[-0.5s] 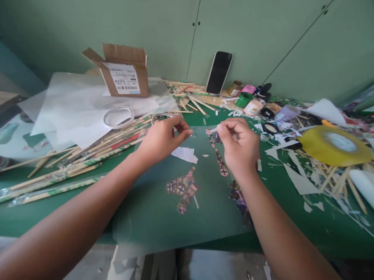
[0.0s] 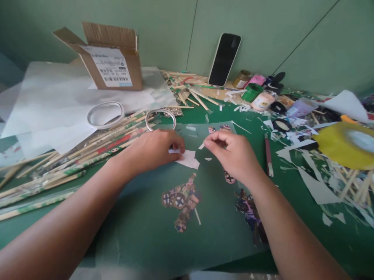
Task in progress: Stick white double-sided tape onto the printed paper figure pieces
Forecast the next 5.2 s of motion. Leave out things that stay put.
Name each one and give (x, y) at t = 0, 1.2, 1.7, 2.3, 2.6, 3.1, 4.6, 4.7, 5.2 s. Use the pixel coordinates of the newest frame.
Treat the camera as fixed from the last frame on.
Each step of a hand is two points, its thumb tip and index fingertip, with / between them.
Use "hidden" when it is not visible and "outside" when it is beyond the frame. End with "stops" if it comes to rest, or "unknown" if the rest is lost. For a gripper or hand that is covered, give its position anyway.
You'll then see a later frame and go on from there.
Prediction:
printed paper figure piece with white back: (186, 159) (186, 159) (186, 158) (189, 143) (192, 133) (197, 143) (191, 151) (190, 153) (191, 155)
short strip of white double-sided tape: (202, 145) (190, 154) hidden hidden hidden hidden hidden hidden hidden
left hand: (180, 155)/(181, 154) (179, 158)/(183, 160) (179, 159)/(190, 161) (191, 142)/(179, 147) (200, 141)/(188, 144) (202, 146)/(187, 149) (200, 144)/(191, 148) (200, 145)/(192, 149) (200, 148)/(195, 152)
right hand: (205, 141)/(204, 147) (192, 152)/(196, 147) (194, 148)/(191, 146) (191, 147)/(196, 150) (198, 141)/(199, 153) (200, 139)/(204, 152) (209, 140)/(198, 139) (205, 140)/(196, 142) (202, 143)/(197, 148)

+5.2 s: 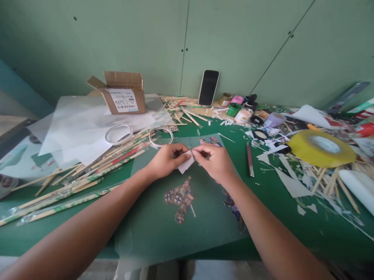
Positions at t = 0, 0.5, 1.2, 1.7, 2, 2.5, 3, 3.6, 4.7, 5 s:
printed paper figure piece with white back: (186, 161) (157, 126) (181, 149) (186, 160) (186, 161) (186, 161) (186, 157) (188, 151) stops
left hand: (192, 155)/(189, 159) (156, 120)/(152, 125) (183, 142)/(179, 145) (190, 153)/(188, 156) (191, 154)/(189, 157) (190, 154)/(189, 157) (190, 152)/(187, 154) (193, 153)/(187, 150) (193, 153)/(188, 154) (192, 150)/(190, 151)
right hand: (193, 151)/(190, 155) (234, 130)/(232, 129) (208, 142)/(203, 141) (194, 151)/(189, 153) (195, 152)/(189, 155) (196, 153)/(190, 155) (212, 141)/(210, 145) (193, 150)/(194, 157) (196, 150)/(193, 150) (197, 148)/(195, 148)

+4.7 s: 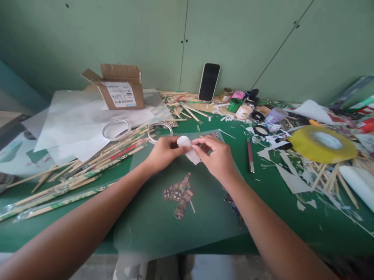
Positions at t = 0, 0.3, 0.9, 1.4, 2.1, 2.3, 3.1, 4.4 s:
left hand: (193, 149)/(188, 150) (192, 146)/(189, 147) (191, 149)/(188, 153) (190, 150)/(186, 155) (191, 150)/(180, 157) (191, 151)/(182, 157) (192, 147)/(188, 149) (190, 144)/(186, 150)
right hand: (196, 146)/(192, 146) (197, 144)/(194, 144) (194, 148)/(189, 148) (196, 150)/(191, 152) (196, 151)/(193, 156) (197, 151)/(193, 156) (216, 136)/(214, 142) (194, 150)/(197, 154)

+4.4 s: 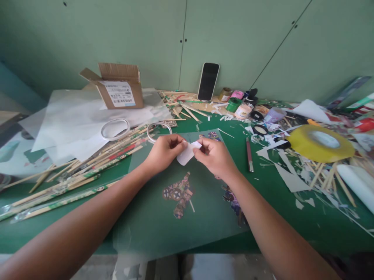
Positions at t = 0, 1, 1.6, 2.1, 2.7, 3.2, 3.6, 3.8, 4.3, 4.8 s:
left hand: (189, 144)/(185, 150) (194, 149)/(185, 154) (190, 150)/(187, 154) (189, 151)/(188, 153) (189, 150)/(188, 153) (188, 150)/(187, 153) (190, 149)/(185, 146) (192, 152)/(188, 148) (192, 147)/(186, 149) (192, 146)/(187, 150)
right hand: (193, 149)/(196, 154) (196, 144)/(194, 145) (194, 148)/(191, 150) (196, 149)/(192, 154) (196, 150)/(191, 152) (198, 148)/(191, 148) (213, 133)/(207, 132) (196, 141)/(195, 146) (193, 149)/(191, 153) (193, 150)/(194, 154)

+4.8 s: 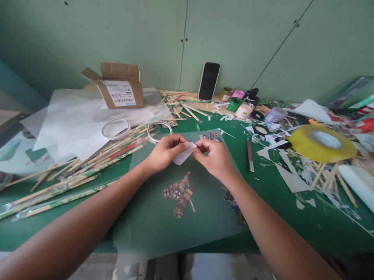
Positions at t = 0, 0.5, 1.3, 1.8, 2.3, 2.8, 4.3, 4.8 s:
printed paper figure piece with white back: (183, 154) (182, 158) (185, 155) (183, 158) (184, 156) (186, 151) (187, 146) (188, 147)
left hand: (193, 145)/(188, 149) (184, 148)/(188, 149) (192, 148)/(190, 150) (193, 150)/(189, 153) (192, 150)/(190, 152) (190, 144)/(188, 143) (194, 145)/(188, 147) (192, 148)/(184, 153)
right hand: (193, 149)/(194, 154) (192, 152)/(192, 155) (194, 146)/(190, 150) (196, 150)/(193, 156) (197, 149)/(194, 154) (209, 139)/(207, 139) (197, 145)/(193, 145) (194, 148)/(190, 151)

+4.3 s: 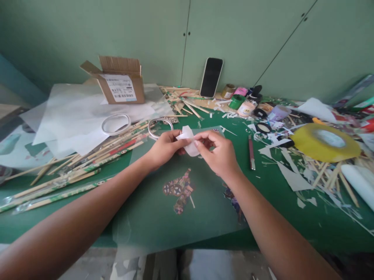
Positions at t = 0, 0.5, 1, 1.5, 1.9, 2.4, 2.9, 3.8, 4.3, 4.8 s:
printed paper figure piece with white back: (188, 141) (188, 142) (189, 146) (189, 144) (189, 140) (190, 142) (195, 148) (245, 160) (267, 185) (268, 186)
left hand: (195, 139)/(189, 142) (192, 143)/(184, 148) (193, 145)/(184, 150) (193, 144)/(184, 149) (192, 140)/(186, 144) (192, 142)/(187, 144) (185, 145)/(197, 146) (197, 191)/(211, 175) (221, 207)/(228, 190) (224, 195)/(225, 188)
right hand: (197, 140)/(194, 140) (195, 143)/(191, 146) (197, 146)/(195, 153) (197, 144)/(197, 151) (232, 127)/(232, 127) (191, 141)/(196, 144) (200, 133)/(201, 131) (262, 156)/(260, 152) (283, 174)/(277, 176) (285, 176)/(280, 175)

